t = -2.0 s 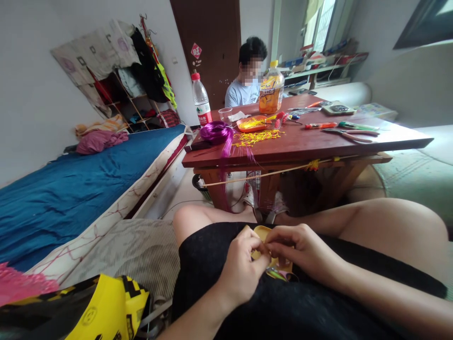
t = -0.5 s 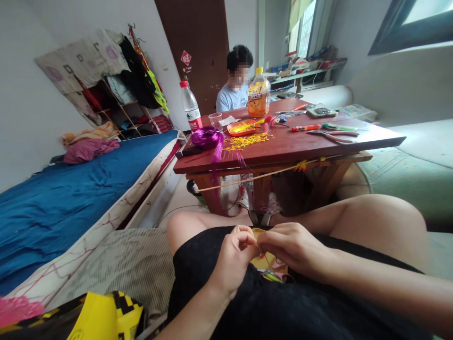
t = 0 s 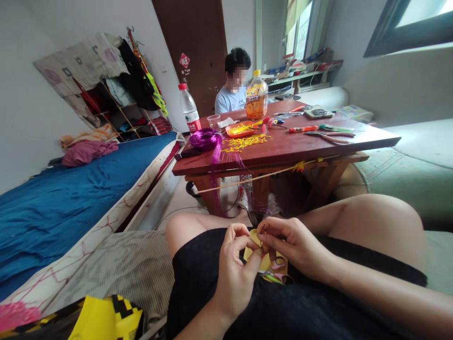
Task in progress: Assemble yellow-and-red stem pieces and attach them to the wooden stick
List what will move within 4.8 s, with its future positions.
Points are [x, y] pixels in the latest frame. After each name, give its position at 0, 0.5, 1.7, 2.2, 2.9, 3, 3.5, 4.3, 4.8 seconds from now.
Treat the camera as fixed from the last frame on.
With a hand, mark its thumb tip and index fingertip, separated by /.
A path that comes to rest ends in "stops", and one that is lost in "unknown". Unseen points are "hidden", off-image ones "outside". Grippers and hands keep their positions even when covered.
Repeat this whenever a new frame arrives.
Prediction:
yellow-and-red stem piece with thin dark wire: [260, 245] [261, 236] [257, 233] [258, 240] [265, 249] [261, 244] [264, 251] [264, 252] [258, 240]
left hand: [260, 248]/[263, 257] [259, 257]/[271, 263] [258, 254]/[271, 259] [269, 248]/[266, 254] [267, 249]/[263, 251] [269, 250]/[267, 254] [266, 251]/[267, 255] [265, 252]/[266, 259] [255, 254]/[268, 257]
right hand: [254, 238]/[259, 244] [252, 236]/[261, 241] [249, 227]/[259, 240] [265, 246]/[262, 254] [273, 264]/[265, 266] [267, 251]/[264, 259] [267, 252]/[255, 249] [265, 255]/[256, 250] [250, 235]/[256, 243]

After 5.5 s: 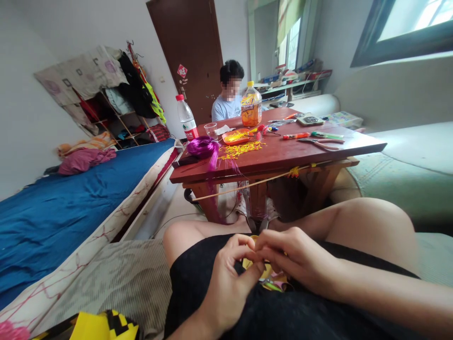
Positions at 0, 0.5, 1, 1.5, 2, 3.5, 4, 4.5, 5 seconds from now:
yellow-and-red stem piece with thin dark wire: [257, 255] [263, 256] [258, 257] [256, 252] [257, 256] [257, 258] [256, 233] [257, 235] [260, 240]
left hand: [266, 265]/[268, 274] [269, 269]/[272, 285] [253, 257]/[258, 263] [251, 265]/[258, 260] [255, 254]/[257, 262] [264, 258]/[264, 263] [258, 244]/[255, 250] [259, 248]/[259, 251] [261, 252]/[262, 255]
right hand: [257, 247]/[261, 263] [250, 243]/[260, 250] [264, 256]/[259, 248] [255, 258]/[251, 255] [259, 253]/[257, 260] [263, 252]/[256, 262] [259, 242]/[268, 244] [252, 238]/[260, 247] [252, 244]/[252, 245]

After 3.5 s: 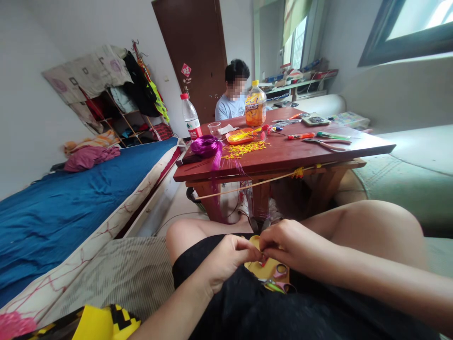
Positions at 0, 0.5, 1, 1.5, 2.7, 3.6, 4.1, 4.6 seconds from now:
yellow-and-red stem piece with thin dark wire: [261, 257] [261, 232] [262, 235] [265, 239] [263, 256] [253, 241] [255, 242] [268, 261]
left hand: [268, 257]/[268, 262] [262, 244]/[259, 250] [263, 248]/[263, 251] [265, 251]/[266, 254] [270, 260]/[266, 262] [260, 244]/[260, 252] [253, 240]/[249, 244] [268, 280]/[270, 278]
right hand: [266, 251]/[259, 261] [264, 241]/[273, 244] [256, 237]/[264, 246] [256, 243]/[256, 244] [263, 251]/[267, 259] [268, 274]/[253, 242] [272, 274]/[242, 259] [283, 297]/[278, 313]

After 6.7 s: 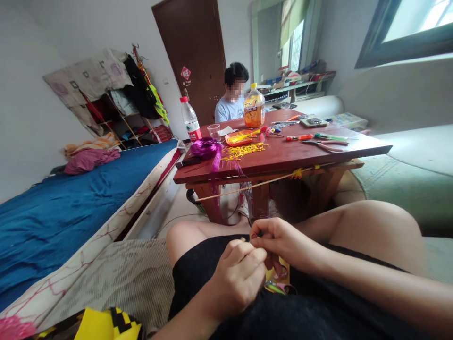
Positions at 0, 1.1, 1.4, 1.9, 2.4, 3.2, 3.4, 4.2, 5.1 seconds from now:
yellow-and-red stem piece with thin dark wire: [253, 240] [256, 253] [257, 245] [258, 238] [263, 253] [267, 253] [266, 249] [269, 253] [265, 245]
left hand: [263, 267]/[269, 273] [270, 254]/[263, 261] [262, 255]/[270, 265] [265, 257]/[271, 263] [267, 252]/[261, 258] [269, 253]/[263, 258] [269, 251]/[263, 255] [268, 256]/[264, 259] [267, 249]/[271, 259]
right hand: [245, 241]/[254, 247] [259, 250]/[259, 258] [252, 243]/[260, 250] [254, 234]/[259, 241] [270, 268]/[261, 270] [273, 270]/[264, 270] [272, 267]/[264, 265] [277, 273]/[268, 272] [259, 236]/[268, 246]

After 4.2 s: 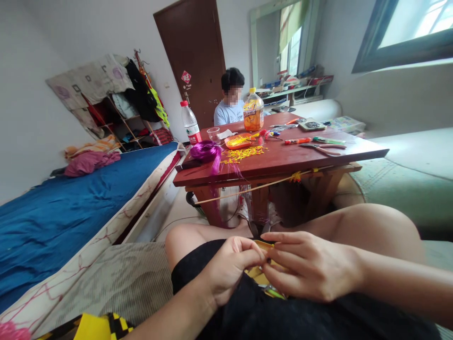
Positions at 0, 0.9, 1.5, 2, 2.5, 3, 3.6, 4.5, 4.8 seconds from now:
yellow-and-red stem piece with thin dark wire: [268, 257] [264, 249] [269, 260] [261, 243] [268, 258] [262, 248] [270, 265] [265, 252] [259, 250]
left hand: [267, 260]/[263, 263] [265, 253]/[270, 263] [270, 265]/[268, 269] [265, 266]/[276, 270] [267, 256]/[266, 256] [265, 268]/[274, 271] [267, 273]/[267, 271] [265, 274]/[273, 282] [259, 260]/[266, 265]
right hand: [276, 277]/[267, 276] [258, 239]/[267, 249] [275, 278]/[264, 280] [250, 237]/[260, 249] [273, 274]/[266, 273] [253, 242]/[263, 255] [278, 290]/[266, 288] [257, 247]/[263, 258] [267, 259]/[260, 259]

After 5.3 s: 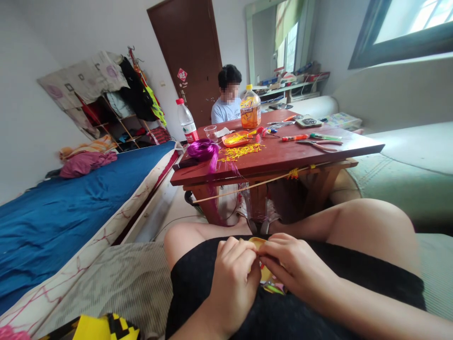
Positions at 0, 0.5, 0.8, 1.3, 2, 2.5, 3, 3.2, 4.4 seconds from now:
yellow-and-red stem piece with thin dark wire: [258, 254] [261, 269] [262, 273] [262, 273] [262, 273] [263, 275] [262, 276] [262, 273] [260, 267]
left hand: [257, 257]/[264, 265] [255, 272]/[262, 272] [258, 272]/[261, 278] [258, 273]/[262, 278] [258, 272]/[261, 278] [259, 271]/[266, 279] [256, 273]/[263, 285] [258, 273]/[263, 283] [261, 263]/[260, 268]
right hand: [262, 255]/[259, 266] [260, 271]/[270, 283] [260, 274]/[269, 283] [261, 278]/[269, 283] [261, 277]/[268, 283] [265, 274]/[272, 283] [258, 279]/[268, 285] [259, 276]/[270, 284] [265, 275]/[265, 288]

